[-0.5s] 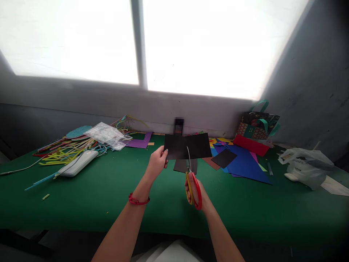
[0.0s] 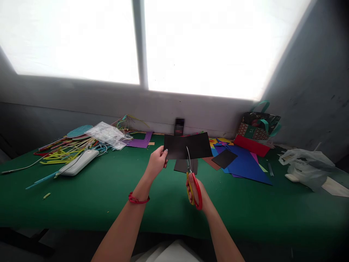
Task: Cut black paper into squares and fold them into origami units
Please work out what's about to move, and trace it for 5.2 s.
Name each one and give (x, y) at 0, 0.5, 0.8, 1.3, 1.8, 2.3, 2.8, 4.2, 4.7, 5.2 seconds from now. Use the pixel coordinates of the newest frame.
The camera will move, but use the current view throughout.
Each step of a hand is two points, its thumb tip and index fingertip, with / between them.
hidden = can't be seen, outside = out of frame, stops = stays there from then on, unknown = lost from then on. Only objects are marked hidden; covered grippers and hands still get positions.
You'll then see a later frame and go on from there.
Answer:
black paper piece: (178, 147) (180, 149) (181, 148) (180, 148) (181, 150) (181, 151) (181, 151) (184, 159) stops
black paper piece: (200, 146) (202, 148) (202, 147) (202, 147) (203, 150) (203, 150) (202, 151) (207, 161) stops
left hand: (169, 150)/(171, 151) (171, 151)/(173, 153) (171, 151)/(174, 151) (171, 151)/(171, 155) (172, 153)/(172, 157) (172, 153)/(172, 157) (172, 154)/(171, 158) (177, 159)/(175, 164) stops

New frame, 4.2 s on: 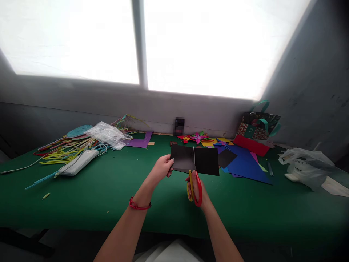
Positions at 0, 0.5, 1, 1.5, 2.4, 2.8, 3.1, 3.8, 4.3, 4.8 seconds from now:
red and yellow scissors: (195, 179) (195, 178) (195, 179) (195, 178) (206, 174) (220, 170) (217, 169) (221, 172) stops
black paper piece: (184, 159) (183, 159) (183, 159) (183, 159) (176, 157) (176, 158) (176, 159) (180, 162) stops
black paper piece: (207, 161) (206, 160) (207, 161) (206, 161) (208, 177) stops
left hand: (176, 159)/(175, 164) (176, 159)/(174, 164) (176, 160)/(175, 163) (176, 160)/(174, 164) (171, 161)/(170, 164) (171, 162)/(168, 168) (170, 162)/(167, 168) (172, 164)/(171, 169) (171, 163)/(169, 170) (172, 164)/(173, 167)
right hand: (193, 171)/(186, 181) (192, 173)/(188, 184) (193, 172)/(188, 182) (193, 174)/(189, 186) (201, 170)/(203, 178) (221, 170)/(222, 175) (220, 168)/(220, 169) (188, 165)/(186, 167) (191, 163)/(187, 165) (191, 163)/(188, 163)

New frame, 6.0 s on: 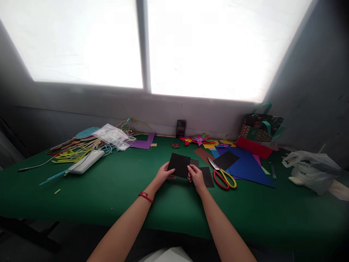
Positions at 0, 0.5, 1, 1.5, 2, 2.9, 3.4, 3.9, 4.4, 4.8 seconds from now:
left hand: (175, 168)/(174, 163) (173, 167)/(174, 163) (181, 175)/(181, 168) (181, 173)/(182, 169) (180, 172)/(181, 171) (181, 172)/(182, 177) (180, 170)/(181, 176) (179, 169)/(177, 176) stops

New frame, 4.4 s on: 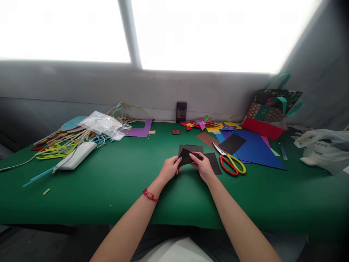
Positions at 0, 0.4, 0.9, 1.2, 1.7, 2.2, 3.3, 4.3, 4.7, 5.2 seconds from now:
right hand: (192, 156)/(192, 153) (193, 156)/(192, 153) (192, 155)/(192, 153) (193, 154)/(192, 153) (196, 153)/(195, 154) (199, 150)/(193, 152) (191, 156)/(187, 157) stops

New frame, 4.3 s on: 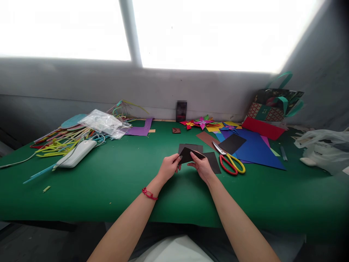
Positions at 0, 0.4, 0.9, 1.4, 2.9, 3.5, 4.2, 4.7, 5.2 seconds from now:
right hand: (192, 154)/(189, 151) (193, 154)/(189, 152) (193, 154)/(189, 153) (193, 154)/(189, 153) (187, 159)/(190, 168) (188, 157)/(190, 171) (194, 153)/(192, 169) (203, 150)/(197, 166) (185, 160)/(187, 173)

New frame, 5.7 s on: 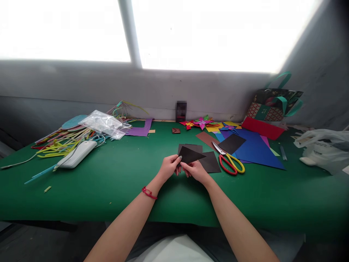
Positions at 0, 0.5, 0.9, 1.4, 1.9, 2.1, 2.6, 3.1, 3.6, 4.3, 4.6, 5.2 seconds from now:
black paper piece: (190, 155) (190, 155) (190, 155) (188, 153) (186, 160) (185, 158) (182, 155) (180, 153) (179, 151) (176, 149) (171, 147) (164, 153)
left hand: (182, 157)/(179, 166) (181, 157)/(179, 165) (180, 158)/(179, 165) (182, 157)/(182, 166) (182, 157)/(179, 166) (180, 155)/(176, 164) (177, 153)/(173, 162) (175, 152)/(173, 162) (173, 151)/(171, 161) (172, 150)/(169, 160) (165, 148)/(165, 158) (177, 154)/(180, 160)
right hand: (182, 163)/(184, 173) (182, 162)/(184, 170) (183, 162)/(183, 168) (191, 154)/(190, 164) (189, 157)/(192, 164) (187, 157)/(189, 166) (182, 162)/(184, 172) (181, 163)/(179, 172) (179, 165)/(178, 173) (179, 165)/(181, 174) (184, 160)/(181, 169) (210, 150)/(206, 150)

